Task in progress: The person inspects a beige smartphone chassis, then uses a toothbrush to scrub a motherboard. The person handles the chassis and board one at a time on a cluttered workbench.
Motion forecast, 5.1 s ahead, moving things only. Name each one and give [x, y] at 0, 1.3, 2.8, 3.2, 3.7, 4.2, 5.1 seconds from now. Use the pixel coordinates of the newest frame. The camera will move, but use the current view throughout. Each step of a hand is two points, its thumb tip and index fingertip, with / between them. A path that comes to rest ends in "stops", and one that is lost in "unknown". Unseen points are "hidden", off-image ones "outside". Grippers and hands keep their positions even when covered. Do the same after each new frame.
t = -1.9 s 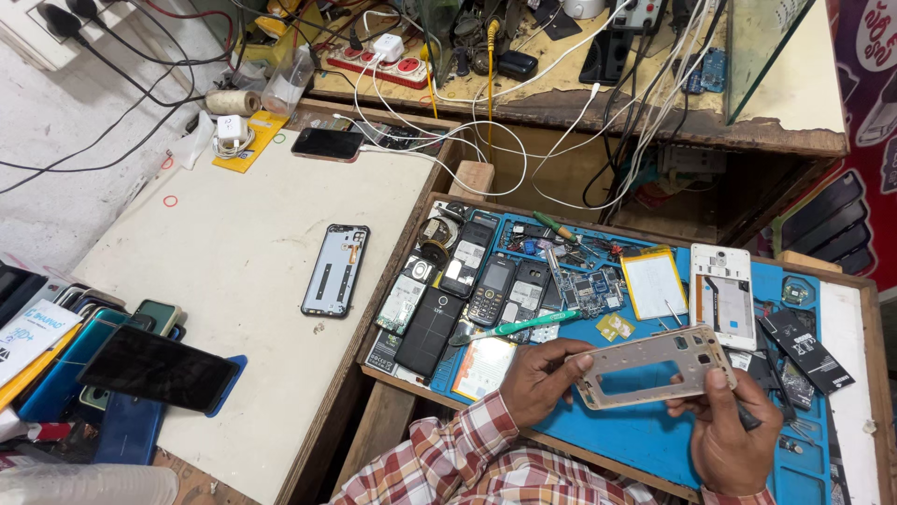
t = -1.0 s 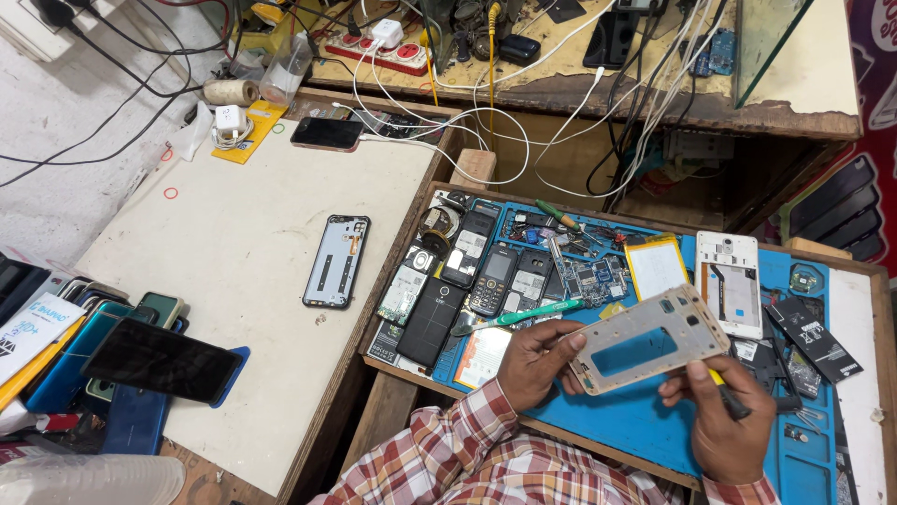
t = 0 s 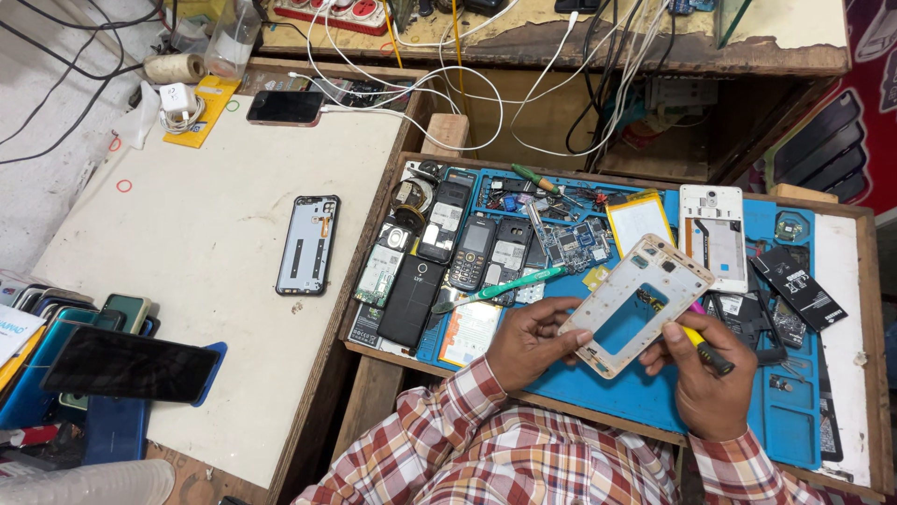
beige smartphone chassis: [635, 306] [554, 278] [554, 273] [552, 275] [549, 273] [550, 274] [556, 276]
yellow and black screwdriver: [697, 339] [666, 340] stops
left hand: [587, 335]/[590, 303] [504, 275]/[585, 294] [497, 266]/[586, 289] [492, 267]/[585, 291] [488, 267]/[581, 290] [492, 269]/[584, 292] [504, 286]/[583, 297]
right hand: [669, 327]/[660, 318] [642, 346]/[645, 326] stops

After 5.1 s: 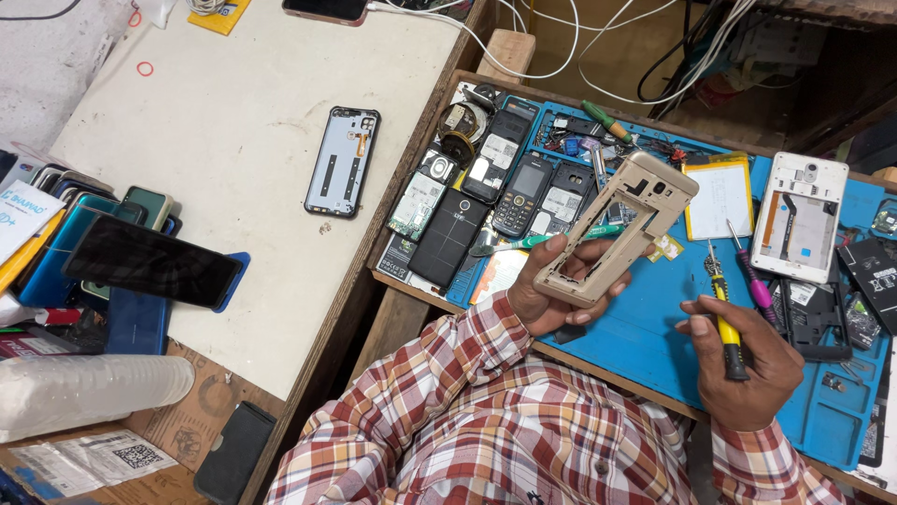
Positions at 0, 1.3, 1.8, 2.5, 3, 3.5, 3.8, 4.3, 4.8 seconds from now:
beige smartphone chassis: [617, 227] [646, 301] [674, 291] [672, 296] [666, 312] [673, 315] [679, 296] [668, 289] [667, 291]
yellow and black screwdriver: [725, 314] [742, 291] [763, 300] [751, 302] [775, 292] [769, 291] [794, 300] [703, 322] [686, 324]
left hand: [557, 231]/[640, 254] [615, 273]/[653, 334] [584, 247]/[646, 274] [619, 294]/[647, 288] [631, 339]/[653, 321] [623, 330]/[649, 347] [630, 325]/[661, 323] [636, 338]/[654, 307] [636, 339]/[646, 316]
right hand: [696, 316]/[704, 298] [686, 312]/[721, 266] [709, 304]/[735, 273] [702, 310]/[725, 276] [698, 310]/[743, 272] [694, 316]/[736, 273] [724, 310]/[772, 276] [681, 321]/[678, 305] [663, 328]/[674, 299]

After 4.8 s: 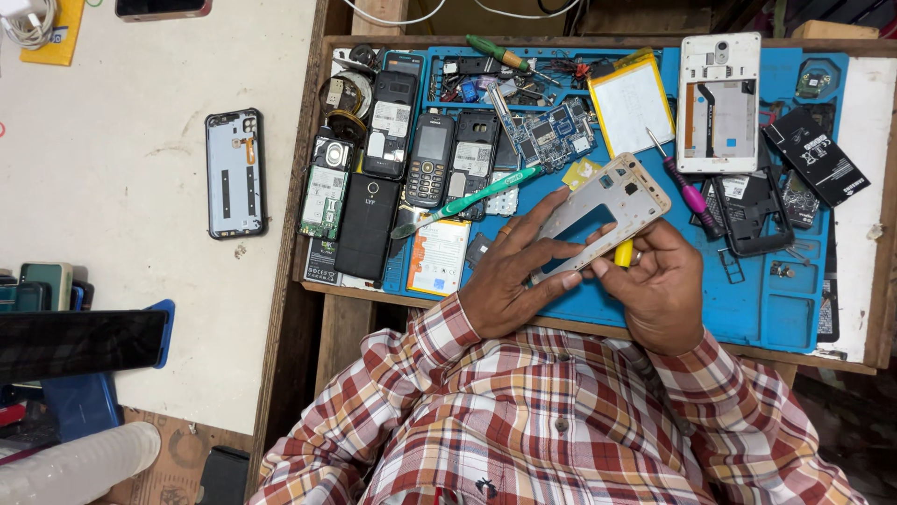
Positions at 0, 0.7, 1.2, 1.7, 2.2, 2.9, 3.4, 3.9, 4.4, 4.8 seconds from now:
beige smartphone chassis: [597, 223] [585, 216] [597, 230] [597, 232] [596, 236] [601, 232] [595, 248] [587, 245] [600, 230] [596, 234]
yellow and black screwdriver: [624, 252] [626, 254] [684, 213] [689, 197] [681, 206] [681, 240] [659, 249] [643, 252] stops
left hand: [573, 283]/[580, 256] [555, 260]/[563, 253] [563, 275]/[570, 263] [572, 288]/[570, 265] [561, 282]/[566, 270] [530, 213]/[566, 221] [550, 234]/[568, 245] [551, 225]/[570, 226] [547, 236]/[566, 242] [546, 236]/[562, 245]
right hand: [602, 261]/[608, 229] [603, 267]/[609, 229] [657, 233]/[685, 181] [640, 242]/[667, 181] [646, 235]/[668, 180] [677, 216]/[668, 221] [655, 223]/[636, 232] [642, 230]/[622, 240] [648, 223]/[629, 236] [642, 227]/[625, 241]

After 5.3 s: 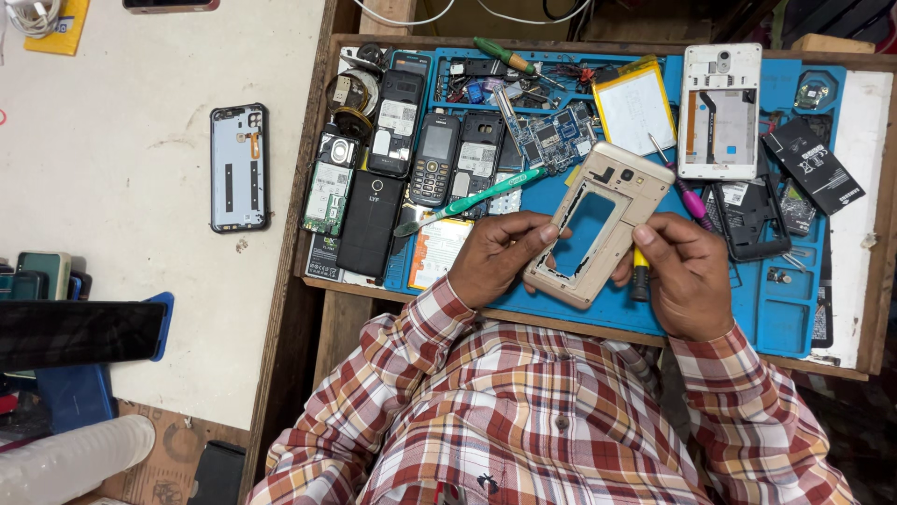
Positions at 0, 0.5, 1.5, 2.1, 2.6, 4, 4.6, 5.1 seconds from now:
beige smartphone chassis: [598, 226] [599, 227] [597, 252] [594, 256] [591, 267] [609, 261] [609, 242] [609, 247]
yellow and black screwdriver: [641, 255] [643, 255] [642, 245] [639, 248] [637, 246] [654, 224] [652, 241] [664, 237]
left hand: [547, 231]/[567, 236] [549, 232]/[570, 233] [592, 222]/[601, 192] [591, 212]/[597, 189] [585, 209]/[588, 188] [603, 206]/[604, 161] [565, 232]/[570, 183] [568, 242]/[576, 192]
right hand: [642, 230]/[619, 235] [644, 234]/[623, 237] [635, 251]/[622, 250] [629, 248]/[620, 253] [627, 251]/[619, 254] [639, 243]/[631, 241] [673, 224]/[636, 224] [651, 227]/[637, 226]

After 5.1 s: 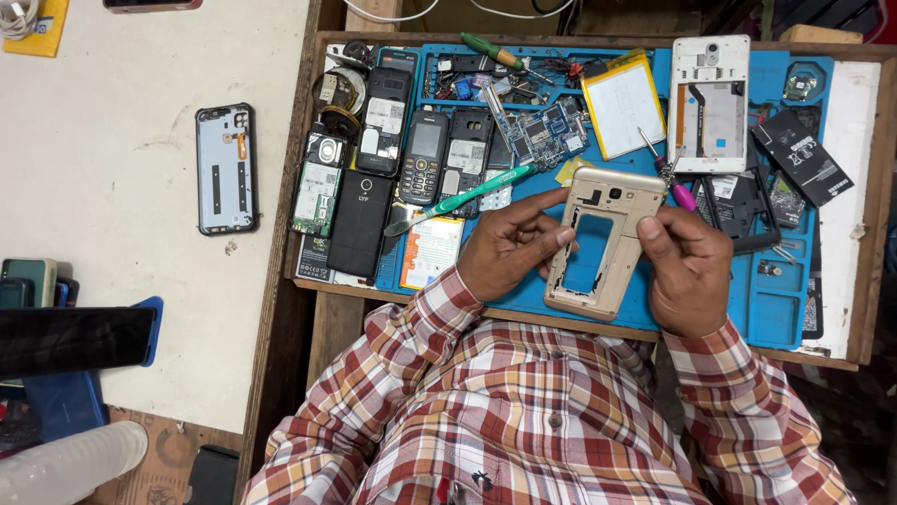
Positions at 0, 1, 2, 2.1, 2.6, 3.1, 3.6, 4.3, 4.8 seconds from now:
beige smartphone chassis: [604, 243] [584, 250] [584, 250] [583, 250] [585, 251] [585, 255] [589, 242] stops
left hand: [563, 238]/[571, 188] [594, 276]/[569, 170] [598, 280]/[595, 191] [598, 283]/[593, 194] [600, 285]/[596, 196] [603, 282]/[603, 203] [601, 260]/[597, 201] [589, 239]/[594, 196] [592, 241]/[595, 197]
right hand: [646, 222]/[632, 221] [637, 238]/[626, 241] [624, 244]/[644, 223] [625, 241]/[647, 218] [629, 239]/[648, 224] [637, 242]/[645, 229] [641, 232]/[650, 223] [626, 236]/[636, 219] [629, 233]/[633, 222]

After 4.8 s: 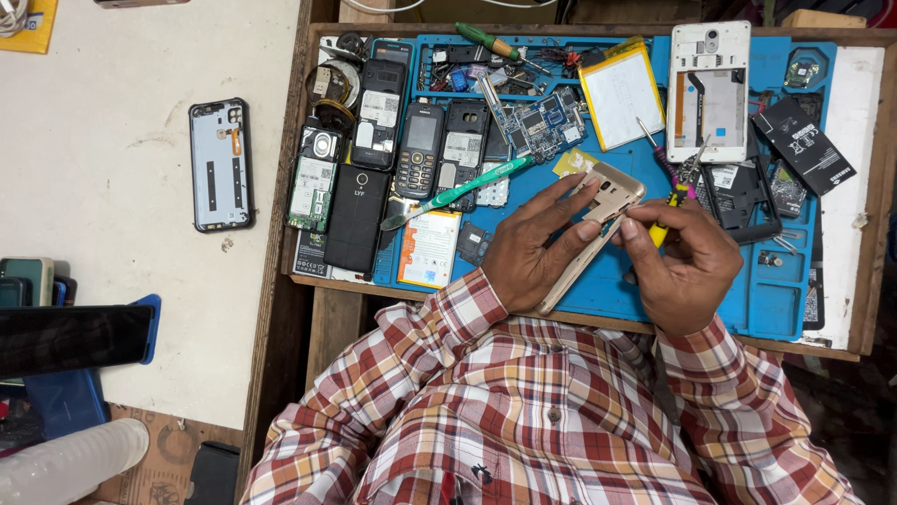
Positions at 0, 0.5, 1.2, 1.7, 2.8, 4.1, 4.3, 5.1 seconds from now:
beige smartphone chassis: [584, 233] [587, 230] [587, 233] [590, 236] [566, 251] [533, 229] [545, 224] [584, 213]
yellow and black screwdriver: [666, 216] [660, 212] [655, 211] [656, 214] [630, 253] [583, 218] [591, 215] [660, 211]
left hand: [592, 231]/[596, 186] [607, 246]/[594, 171] [605, 235]/[602, 190] [601, 231]/[601, 199] [544, 256]/[554, 223] [512, 225]/[529, 218] [530, 225]/[538, 208] [543, 216]/[539, 198]
right hand: [631, 222]/[635, 211] [633, 218]/[639, 206] [625, 226]/[633, 197] [625, 227]/[639, 199] [582, 263]/[596, 245] [549, 241]/[562, 230] [556, 233]/[569, 225] [609, 220]/[629, 202]

